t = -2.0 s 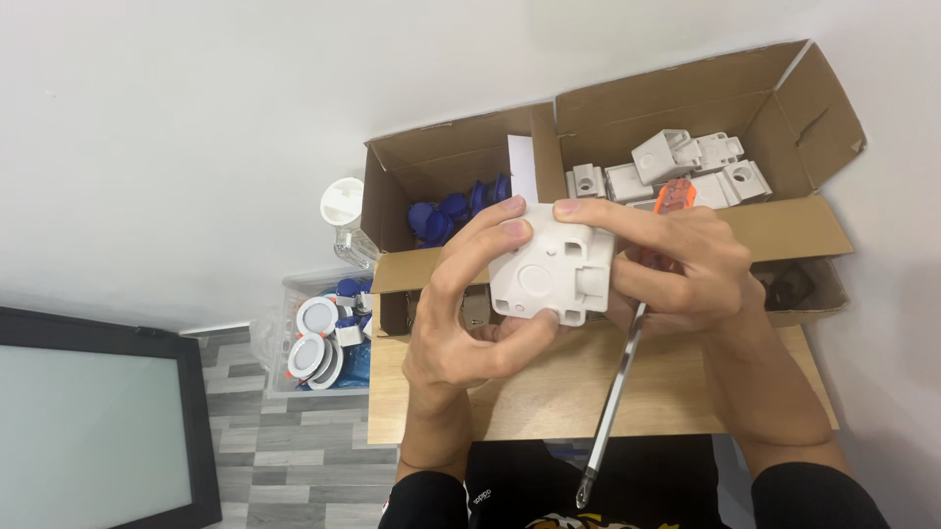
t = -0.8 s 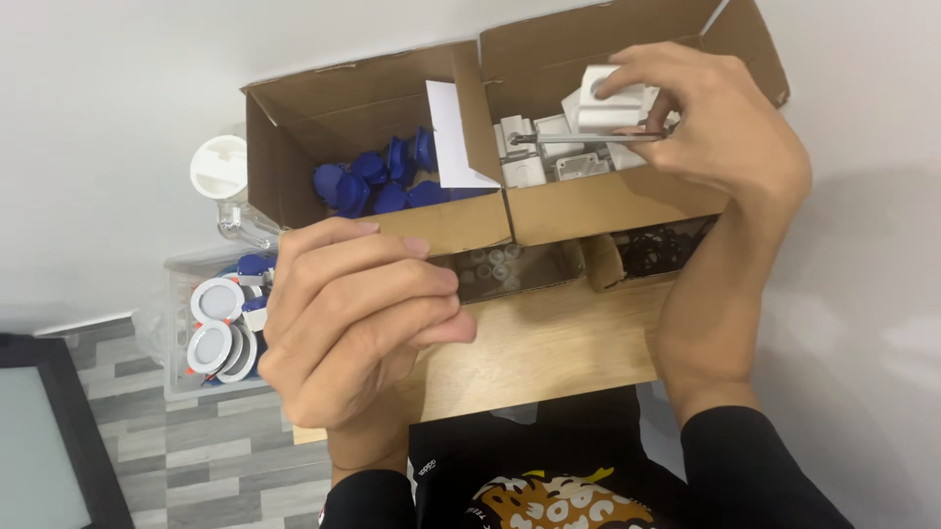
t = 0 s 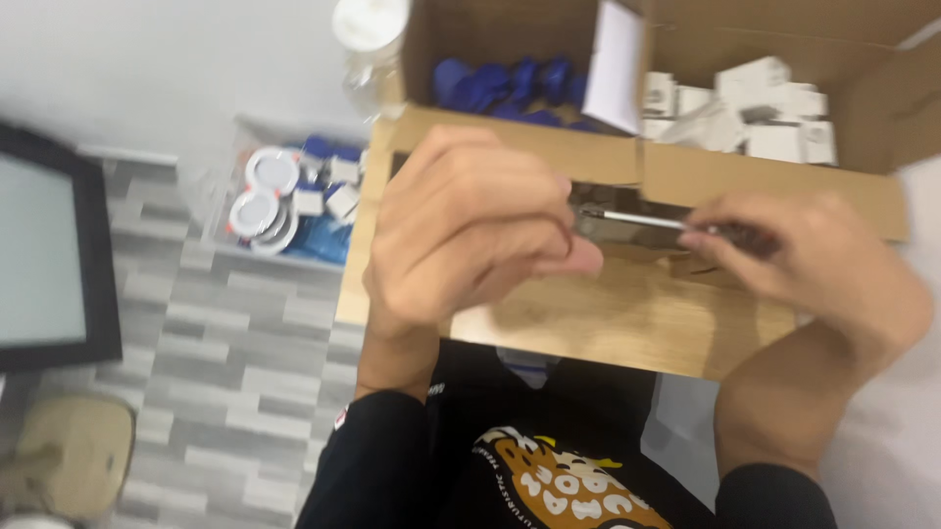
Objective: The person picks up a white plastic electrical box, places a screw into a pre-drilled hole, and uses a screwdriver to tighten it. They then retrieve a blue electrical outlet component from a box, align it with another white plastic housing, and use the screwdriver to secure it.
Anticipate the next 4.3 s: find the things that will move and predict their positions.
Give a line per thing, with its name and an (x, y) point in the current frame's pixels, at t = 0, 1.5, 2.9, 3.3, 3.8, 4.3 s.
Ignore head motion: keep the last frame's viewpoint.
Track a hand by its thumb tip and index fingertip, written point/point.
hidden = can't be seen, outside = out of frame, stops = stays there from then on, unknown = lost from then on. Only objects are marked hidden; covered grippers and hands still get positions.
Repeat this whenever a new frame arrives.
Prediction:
orange-handled screwdriver: (688, 226) (673, 280) (653, 289) stops
white socket housing with blue cover: hidden hidden (529, 322) (564, 318) (563, 312) (561, 309)
small white round cap: hidden hidden (543, 314) (576, 317) stops
left hand: (614, 261)/(571, 238) (404, 250)/(384, 225) (549, 329)/(556, 305) (582, 334)/(590, 309) (584, 325)/(583, 306) (573, 324)/(582, 299)
right hand: (692, 251)/(691, 238) (647, 269)/(650, 266) (545, 347)/(560, 290) (560, 338)/(580, 287) (558, 332)/(579, 284) (559, 328)/(580, 285)

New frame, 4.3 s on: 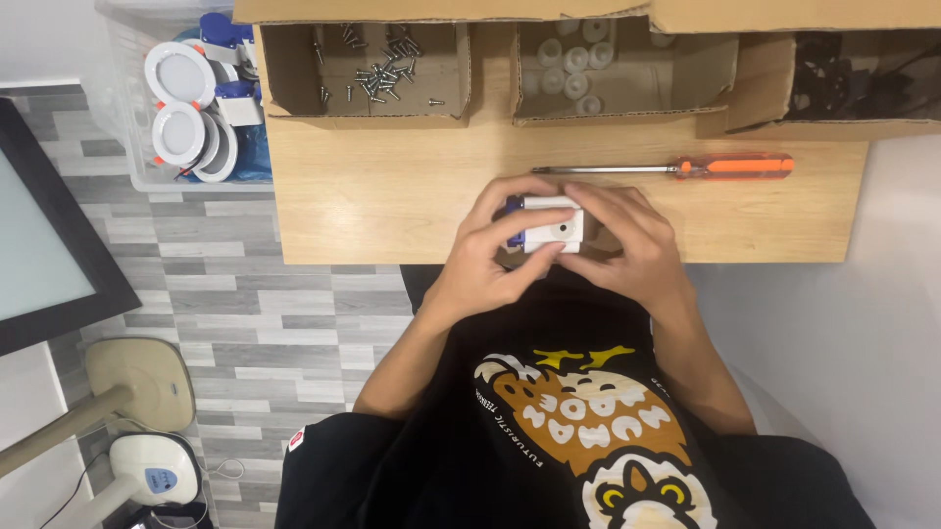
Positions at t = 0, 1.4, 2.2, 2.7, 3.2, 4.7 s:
orange-handled screwdriver: (668, 169) (668, 169) (668, 169) (668, 169) (668, 169) (712, 200)
white socket housing with blue cover: (545, 225) (556, 238) (559, 237) (562, 233) (550, 229) (510, 202)
small white round cap: (563, 228) (565, 231) (572, 232) (564, 171) (554, 100) hidden
left hand: (563, 245)/(571, 212) (581, 241)/(596, 225) (600, 251)/(583, 225) (563, 236)/(564, 246) (538, 119)/(567, 124) (512, 234)/(511, 174)
right hand: (547, 245)/(568, 188) (546, 247)/(569, 188) (548, 250)/(571, 192) (549, 257)/(569, 195) (551, 260)/(569, 193) (799, 234)/(813, 218)

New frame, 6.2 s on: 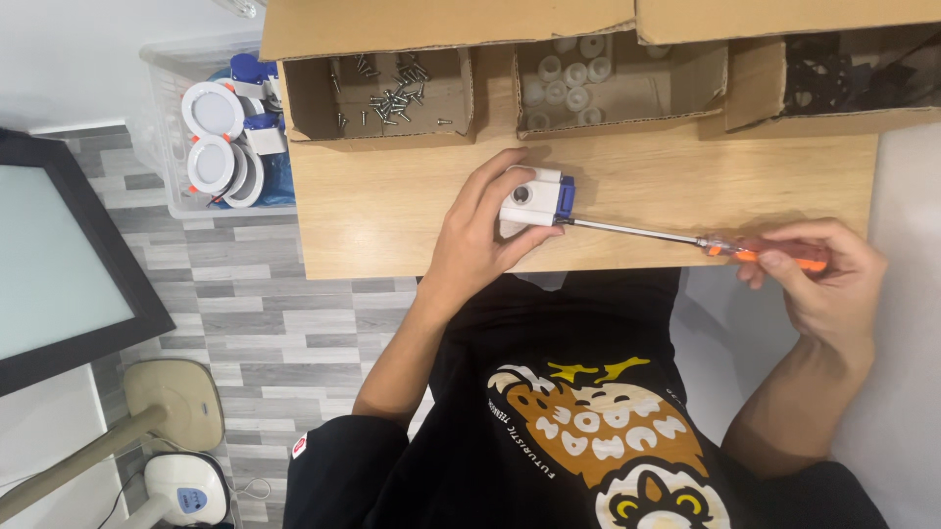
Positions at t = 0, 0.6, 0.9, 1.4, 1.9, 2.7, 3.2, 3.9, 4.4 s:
right hand: (760, 252)/(771, 239) (749, 270)/(771, 241) (784, 233)/(758, 226) (753, 264)/(785, 249) (761, 261)/(771, 248) (751, 264)/(780, 241) (764, 258)/(777, 244) (760, 259)/(778, 246) (775, 239)/(774, 232)

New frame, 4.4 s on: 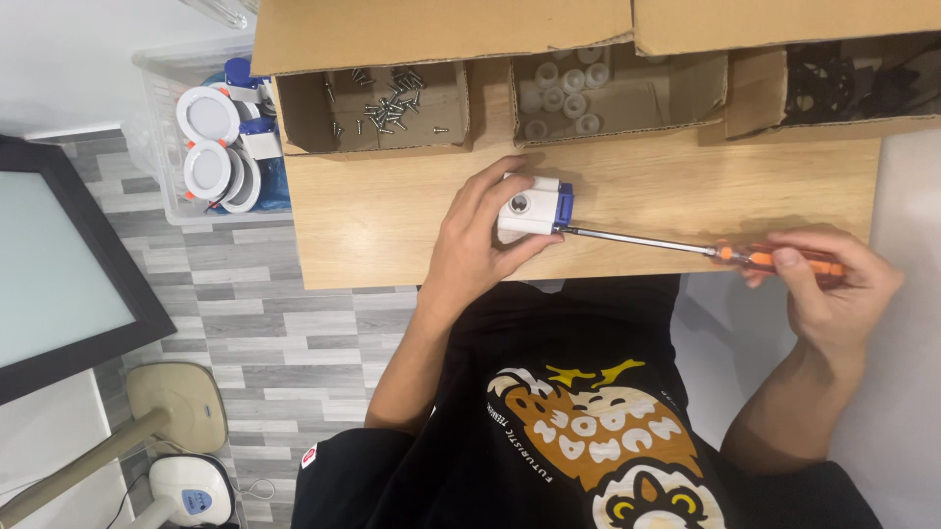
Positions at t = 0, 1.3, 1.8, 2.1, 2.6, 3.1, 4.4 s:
orange-handled screwdriver: (706, 251) (702, 255) (701, 257) (703, 254) (704, 255) (717, 264) (731, 260)
left hand: (563, 241)/(529, 182) (559, 237)/(528, 184) (559, 236)/(528, 184) (560, 235)/(526, 182) (561, 235)/(530, 183) (571, 255)/(570, 237) (572, 254)/(553, 180)
right hand: (776, 245)/(775, 238) (783, 246)/(771, 243) (792, 254)/(764, 246) (764, 267)/(772, 252) (759, 272)/(765, 252) (772, 287)/(791, 273) (807, 288)/(833, 263)

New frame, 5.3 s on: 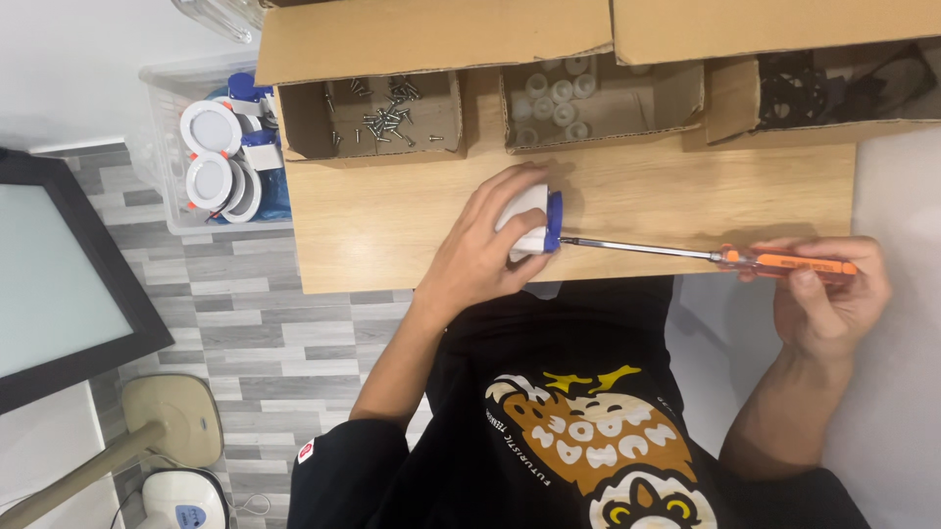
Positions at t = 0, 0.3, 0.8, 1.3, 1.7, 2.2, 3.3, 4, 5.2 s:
orange-handled screwdriver: (710, 256) (699, 255) (692, 258) (692, 257) (690, 261) stops
left hand: (559, 242)/(544, 220) (557, 244)/(547, 215) (553, 242)/(554, 204) stops
right hand: (798, 271)/(806, 254) (783, 268)/(791, 251) (772, 269)/(764, 250) (737, 280)/(759, 271) (748, 267)/(751, 255) (751, 260)/(753, 248) (749, 254)/(742, 249) (741, 265)/(747, 249) (740, 263)/(740, 252)

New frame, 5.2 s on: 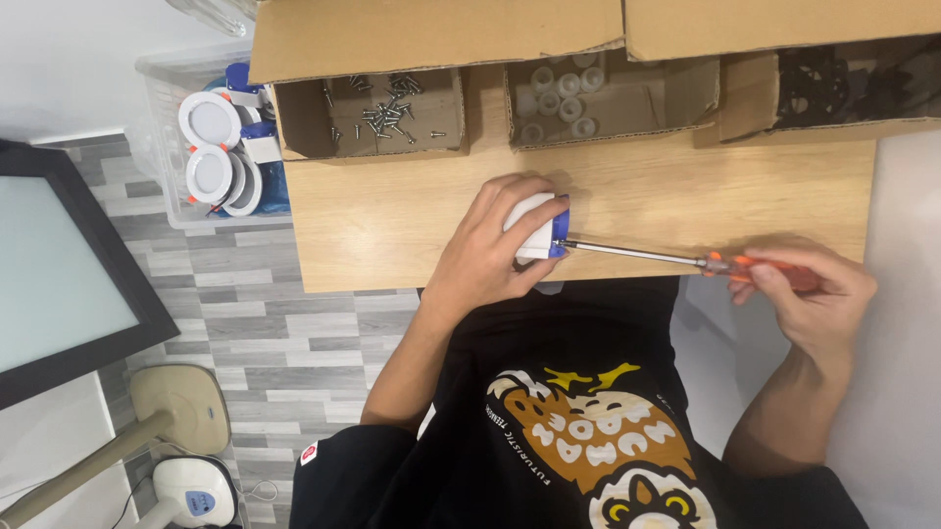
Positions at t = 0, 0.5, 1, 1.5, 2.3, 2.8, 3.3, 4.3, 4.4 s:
orange-handled screwdriver: (695, 262) (697, 260) (702, 259) (699, 259) (711, 258) (727, 247) (771, 214) (751, 232) (749, 231)
left hand: (568, 246)/(563, 202) (567, 247)/(563, 203) (568, 245)/(563, 201) (571, 246)/(564, 201) (571, 252)/(569, 218) (595, 246)/(583, 222) (563, 191)/(565, 179) (567, 257)/(549, 194) (570, 255)/(555, 191)
right hand: (751, 263)/(752, 251) (787, 278)/(764, 242) (754, 281)/(783, 267) (759, 267)/(759, 248) (759, 285)/(782, 287) (782, 276)/(804, 283) (816, 228)/(806, 216) (867, 236)/(863, 222) (863, 238)/(859, 226)

